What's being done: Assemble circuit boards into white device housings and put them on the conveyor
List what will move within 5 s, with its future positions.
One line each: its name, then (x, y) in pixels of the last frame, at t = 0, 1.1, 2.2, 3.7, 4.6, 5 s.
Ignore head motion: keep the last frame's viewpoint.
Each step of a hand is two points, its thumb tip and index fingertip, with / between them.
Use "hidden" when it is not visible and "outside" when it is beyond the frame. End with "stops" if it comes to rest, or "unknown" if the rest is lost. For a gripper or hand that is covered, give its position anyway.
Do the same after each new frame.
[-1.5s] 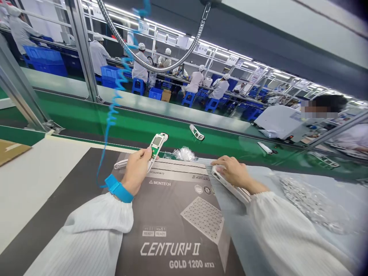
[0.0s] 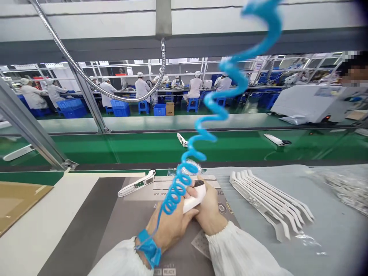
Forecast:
white device housing with circuit board: (193, 197) (140, 154) (83, 158) stops
white device housing with circuit board: (182, 140) (182, 140) (194, 192) (138, 177) (157, 184) (168, 186)
white plastic front cover: (194, 201) (139, 154) hidden hidden hidden hidden
white plastic front cover: hidden (259, 208) (259, 208) (251, 207) (174, 192) (179, 186)
left hand: (193, 209)/(186, 197) (139, 159)/(138, 156) (179, 179)/(176, 173) (161, 172)/(163, 178) (168, 185)/(169, 173) (177, 189)/(179, 179)
right hand: (200, 171)/(191, 184) (185, 173)/(183, 173) (181, 178)/(178, 178) (244, 184)/(245, 186) (182, 195)/(179, 181) (187, 177)/(182, 173)

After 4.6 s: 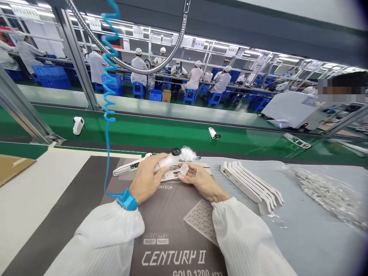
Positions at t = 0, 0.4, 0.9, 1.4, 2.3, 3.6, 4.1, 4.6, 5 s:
white device housing with circuit board: (168, 161) (182, 163) (186, 166) (178, 166) (80, 123) stops
white device housing with circuit board: (129, 166) (129, 166) (129, 166) (129, 166) (153, 164) (138, 151) (139, 153) (147, 151) (165, 158)
white plastic front cover: (175, 173) (182, 167) (184, 171) (178, 171) (126, 128) hidden hidden hidden hidden
white plastic front cover: (244, 189) (244, 189) (244, 189) (244, 189) (244, 189) (239, 184) (226, 180) (220, 174) (168, 166)
left hand: (167, 167)/(168, 156) (176, 172)/(177, 163) (184, 179)/(173, 171) (177, 176)/(175, 164) (147, 171)/(149, 168) (151, 152)/(152, 159) (155, 155)/(154, 160) (155, 153)/(160, 155) (169, 168)/(170, 160)
right hand: (180, 177)/(177, 165) (188, 161)/(181, 157) (194, 153)/(184, 161) (186, 158)/(177, 161) (177, 165)/(175, 163) (240, 174)/(243, 179) (232, 180)/(233, 188) (214, 169)/(214, 172) (175, 162)/(169, 161)

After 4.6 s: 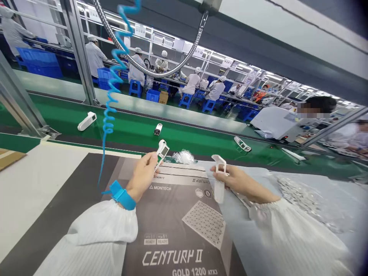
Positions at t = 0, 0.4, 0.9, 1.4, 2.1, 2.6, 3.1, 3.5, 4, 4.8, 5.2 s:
white device housing with circuit board: (160, 154) (176, 161) (190, 171) (183, 168) (123, 114) (115, 119) stops
white device housing with circuit board: (158, 130) (158, 130) (158, 130) (158, 130) (158, 130) (136, 118) (170, 174) (173, 166) (163, 161) (164, 162) (169, 165)
white plastic front cover: (219, 179) (175, 168) (190, 175) (180, 172) (114, 122) hidden hidden hidden hidden hidden hidden
left hand: (158, 155)/(161, 157) (171, 170)/(171, 163) (183, 183)/(179, 172) (179, 174)/(174, 159) (115, 127)/(111, 125) (135, 127)/(131, 125) (173, 146)/(166, 155) (168, 175)/(171, 173) (163, 167)/(163, 173) (169, 165)/(166, 167) (182, 173)/(176, 169)
right hand: (211, 174)/(210, 176) (177, 165)/(170, 164) (199, 158)/(182, 163) (185, 162)/(175, 162) (178, 163)/(172, 164) (176, 165)/(172, 165) (168, 174)/(164, 167) (181, 166)/(178, 163) (178, 169)/(176, 173) (193, 161)/(191, 165) (220, 173)/(222, 176)

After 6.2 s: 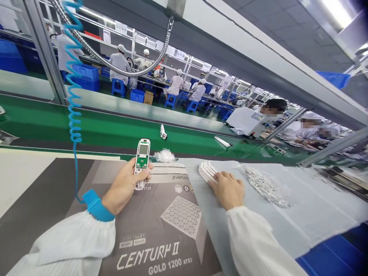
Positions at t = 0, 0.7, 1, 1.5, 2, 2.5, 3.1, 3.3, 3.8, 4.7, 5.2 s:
white device housing with circuit board: (141, 163) (141, 158) (161, 181) (162, 173) (141, 172) (145, 172) (92, 121) stops
white device housing with circuit board: (163, 132) (163, 132) (163, 132) (163, 132) (163, 132) (163, 132) (129, 122) (142, 122) (153, 163) (145, 162) (143, 159)
white plastic front cover: (208, 178) (148, 182) (162, 185) (163, 175) (159, 170) (157, 166) hidden hidden hidden hidden hidden
left hand: (153, 168)/(151, 166) (140, 156)/(144, 159) (156, 182)/(159, 173) (162, 181)/(161, 172) (155, 173)/(152, 162) (142, 175)/(144, 170) (130, 128)/(123, 124) (140, 128)/(137, 127) (151, 171)/(152, 170) (146, 169)/(149, 166) (141, 170)/(144, 165)
right hand: (208, 176)/(212, 178) (153, 178)/(150, 178) (168, 192)/(169, 172) (172, 154)/(162, 161) (156, 158)/(147, 164) (163, 157)/(154, 160) (159, 159)/(152, 163) (166, 156)/(154, 160) (151, 166)/(152, 166) (158, 161)/(157, 163) (160, 161)/(160, 166)

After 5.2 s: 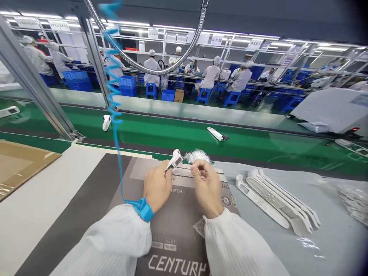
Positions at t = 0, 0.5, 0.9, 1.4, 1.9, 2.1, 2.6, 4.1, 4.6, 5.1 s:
white device housing with circuit board: (173, 162) (174, 166) (175, 170) (185, 164) (175, 166) (178, 169) (173, 169) (168, 166) (170, 167) (172, 168)
white device housing with circuit board: (216, 134) (216, 134) (216, 134) (216, 134) (216, 134) (216, 134) (216, 134) (161, 128) (92, 154) (101, 183)
left hand: (171, 171)/(174, 166) (176, 173)/(179, 174) (182, 170)/(182, 170) (180, 175)/(183, 167) (178, 172)/(181, 169) (177, 178)/(184, 173) (179, 168)/(179, 171) (170, 180)/(175, 173) unknown
right hand: (192, 164)/(191, 170) (188, 168)/(185, 173) (188, 165)/(187, 164) (188, 165)/(185, 171) (191, 164)/(188, 163) (189, 164)/(186, 166) (190, 165)/(189, 166) (163, 133)/(163, 129) (101, 157)/(98, 150) (169, 160)/(167, 159)

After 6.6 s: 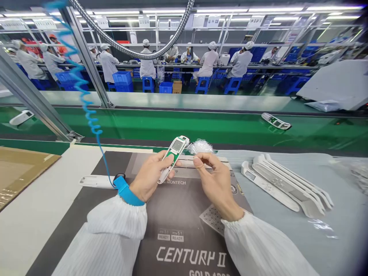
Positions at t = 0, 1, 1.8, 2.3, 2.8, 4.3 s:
white device housing with circuit board: (172, 157) (187, 171) (187, 161) (189, 159) (193, 159) (176, 156)
white plastic front cover: (269, 187) (269, 187) (269, 187) (269, 187) (269, 187) (186, 162)
left hand: (176, 154)/(177, 157) (197, 170)/(197, 167) (190, 171)/(193, 163) (186, 171)/(189, 164) (185, 173)/(189, 166) (178, 160)/(179, 153)
right hand: (195, 157)/(194, 161) (193, 159)/(192, 160) (198, 157)/(198, 158) (197, 156)/(196, 156) (197, 157)/(200, 170) (190, 157)/(188, 156)

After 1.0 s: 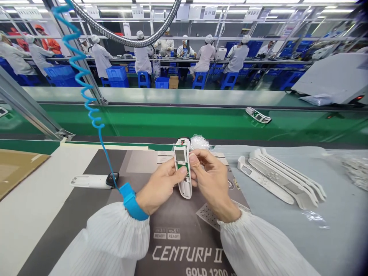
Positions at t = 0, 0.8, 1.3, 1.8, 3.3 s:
white device housing with circuit board: (183, 168) (183, 157) (186, 155) (190, 155) (172, 153)
white plastic front cover: (265, 181) (265, 181) (265, 181) (265, 181) (182, 158)
left hand: (193, 167)/(194, 164) (186, 168)/(190, 159) (183, 168)/(185, 161) (182, 170)/(185, 162) (174, 157)/(175, 149)
right hand: (190, 156)/(188, 156) (194, 153)/(194, 154) (193, 152)/(193, 152) (193, 153)/(197, 166) (186, 153)/(184, 152)

